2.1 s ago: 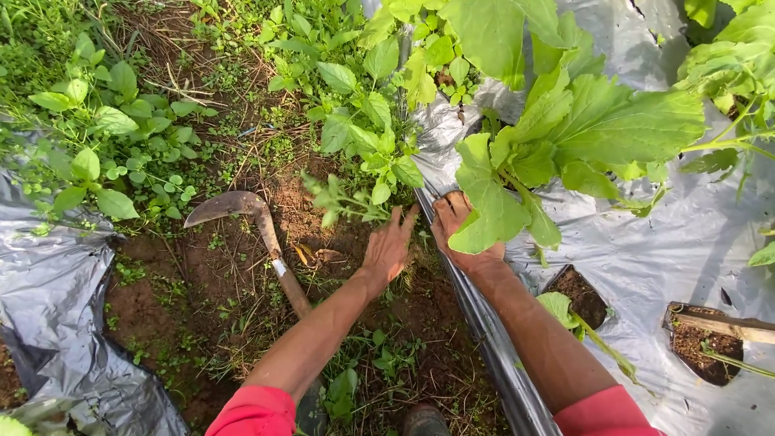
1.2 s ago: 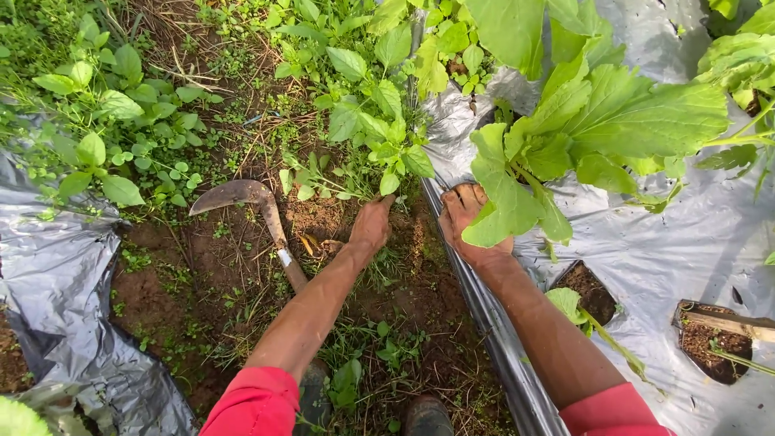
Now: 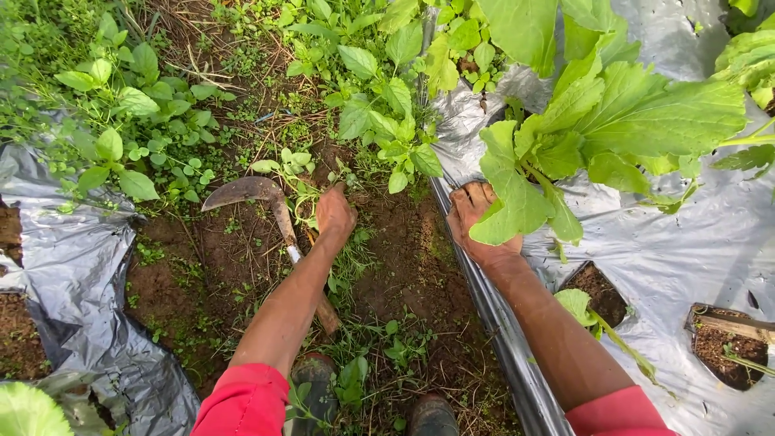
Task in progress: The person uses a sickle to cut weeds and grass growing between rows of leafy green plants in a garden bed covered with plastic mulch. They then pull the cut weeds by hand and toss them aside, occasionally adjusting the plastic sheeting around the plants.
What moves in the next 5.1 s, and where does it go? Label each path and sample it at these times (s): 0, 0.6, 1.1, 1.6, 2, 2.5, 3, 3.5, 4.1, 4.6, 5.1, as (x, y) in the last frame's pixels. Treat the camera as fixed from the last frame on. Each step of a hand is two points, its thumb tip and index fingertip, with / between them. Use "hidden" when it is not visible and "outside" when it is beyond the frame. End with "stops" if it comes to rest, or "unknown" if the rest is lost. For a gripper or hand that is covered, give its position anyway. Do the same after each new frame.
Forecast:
thin-stemmed weed with small pale leaves: (300, 182) (300, 177) (350, 218) (406, 233) stops
bunch of small round-leaved weeds: (475, 58) (475, 58) (475, 58) (475, 58) hidden hidden hidden hidden (495, 25) outside outside
left hand: (351, 223)/(346, 198) (342, 213)/(339, 190) (419, 266)/(409, 232) (468, 181)/(464, 158) (463, 87)/(459, 84) (483, 82)/(466, 91) (449, 73)/(448, 79) (447, 80)/(448, 71) (469, 44)/(479, 21) (462, 2)/(454, 14) outside/(510, 9)
right hand: (455, 208)/(455, 203) (460, 203)/(463, 195) (467, 199)/(472, 189) (499, 155)/(528, 117) (491, 152)/(512, 107) (494, 153)/(517, 109) (494, 151)/(513, 109) (495, 150)/(515, 106) (490, 154)/(511, 111) stops

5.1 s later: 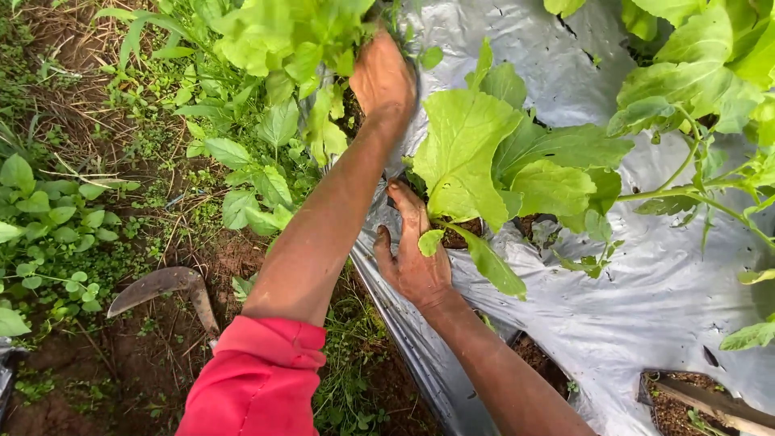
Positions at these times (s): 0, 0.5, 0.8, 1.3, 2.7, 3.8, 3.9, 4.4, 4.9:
bunch of small round-leaved weeds: (400, 36) (371, 134) (349, 123) (294, 106) (371, 132) (398, 195) (404, 197) (389, 204) outside
left hand: (379, 41)/(396, 66) (364, 161)/(351, 169) (350, 145)/(340, 147) (363, 114)/(356, 116) (360, 138)/(364, 117) (373, 188)/(393, 177) (378, 192)/(390, 189) (400, 209)/(394, 183) outside/(333, 427)
right hand: (386, 232)/(393, 189) (387, 232)/(390, 190) (386, 233)/(386, 189) (388, 231)/(387, 189) (383, 232)/(382, 190) (396, 245)/(396, 215) (400, 255)/(397, 228) (431, 300)/(421, 283) (459, 312)/(453, 303)

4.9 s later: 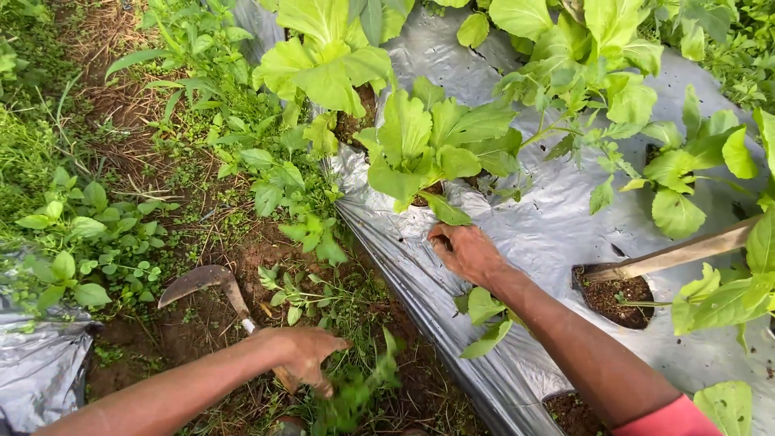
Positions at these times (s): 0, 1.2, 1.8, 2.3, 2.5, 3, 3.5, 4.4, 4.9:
curved sickle with wooden handle: (242, 314) (242, 314) (242, 314) (242, 314) (237, 315) (238, 291) (326, 303) (346, 312) (346, 317)
thin-stemmed weed with small pale leaves: (310, 294) (310, 294) (310, 294) (310, 294) (309, 306) (311, 334) hidden hidden hidden
bunch of small round-leaved weeds: (363, 385) (333, 387) (333, 387) (333, 387) (333, 387) (333, 387) hidden hidden hidden
tall weed with broad pointed leaves: (315, 233) (315, 233) (315, 233) (315, 233) (315, 233) (315, 233) (315, 233) (251, 215) (271, 252)
left hand: (328, 388)/(352, 340) (331, 323)/(336, 305) (289, 315)/(295, 309) (277, 335)/(270, 334) (287, 353)/(262, 343) (276, 318)/(273, 320) (331, 345)/(323, 354) (316, 197)/(311, 187) (317, 215)/(315, 216)
right hand: (434, 239)/(431, 240) (399, 141)/(400, 148) (353, 289)/(348, 280) (347, 320)/(352, 299) (329, 335)/(335, 304) (323, 315)/(321, 320) (324, 310)/(319, 323) (339, 326)/(336, 353) (339, 327)/(336, 353)

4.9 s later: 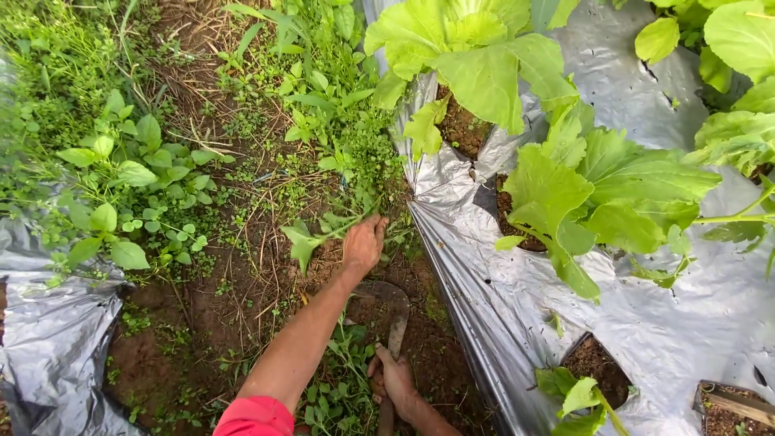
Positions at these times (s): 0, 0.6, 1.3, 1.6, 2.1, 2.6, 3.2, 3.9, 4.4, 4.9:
curved sickle with wooden handle: (395, 340) (392, 338) (392, 334) (392, 333) (391, 335) (391, 334) (391, 336) (390, 337) (394, 350) (386, 283)
tall weed with broad pointed leaves: (321, 236) (312, 198) (310, 210) (315, 194) (311, 210) (308, 199) (292, 223) (300, 190) (311, 201) (321, 206)
left hand: (383, 212)/(377, 208) (379, 197)/(390, 187) (369, 188)/(378, 185) (382, 190)/(386, 181) (378, 193)/(387, 189) (374, 186)/(378, 203) (369, 234)/(370, 224) (363, 227)/(366, 218) (383, 232)/(391, 229) (384, 235)/(389, 238)
right hand: (377, 341)/(371, 371) (376, 344)/(369, 373) (375, 342)/(368, 371) (374, 343)/(368, 371) (375, 343)/(369, 372) (373, 344)/(367, 372) (373, 344)/(368, 370) (373, 344)/(367, 371) (389, 370)/(385, 384) (396, 297)/(399, 293)

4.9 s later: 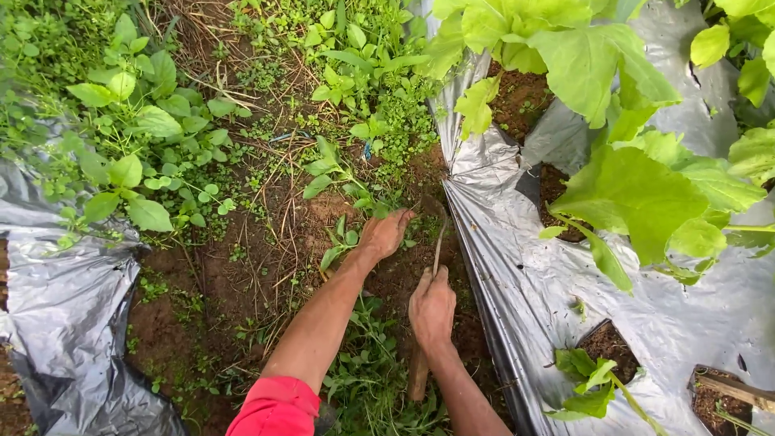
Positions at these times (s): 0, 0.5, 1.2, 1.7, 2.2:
curved sickle with wooden handle: (435, 266) (450, 308) (445, 310) (447, 317) (431, 307)
tall weed with broad pointed leaves: (341, 177) (340, 162) (319, 198) (313, 212) (313, 212)
left hand: (410, 214)/(410, 216) (404, 225)/(394, 219) (372, 261)/(362, 278) (389, 219)/(407, 196) (405, 194)/(396, 168)
right hand: (428, 278)/(428, 274) (438, 315)/(433, 315) (430, 324)/(416, 329) (433, 324)/(419, 327) (418, 317)/(405, 319)

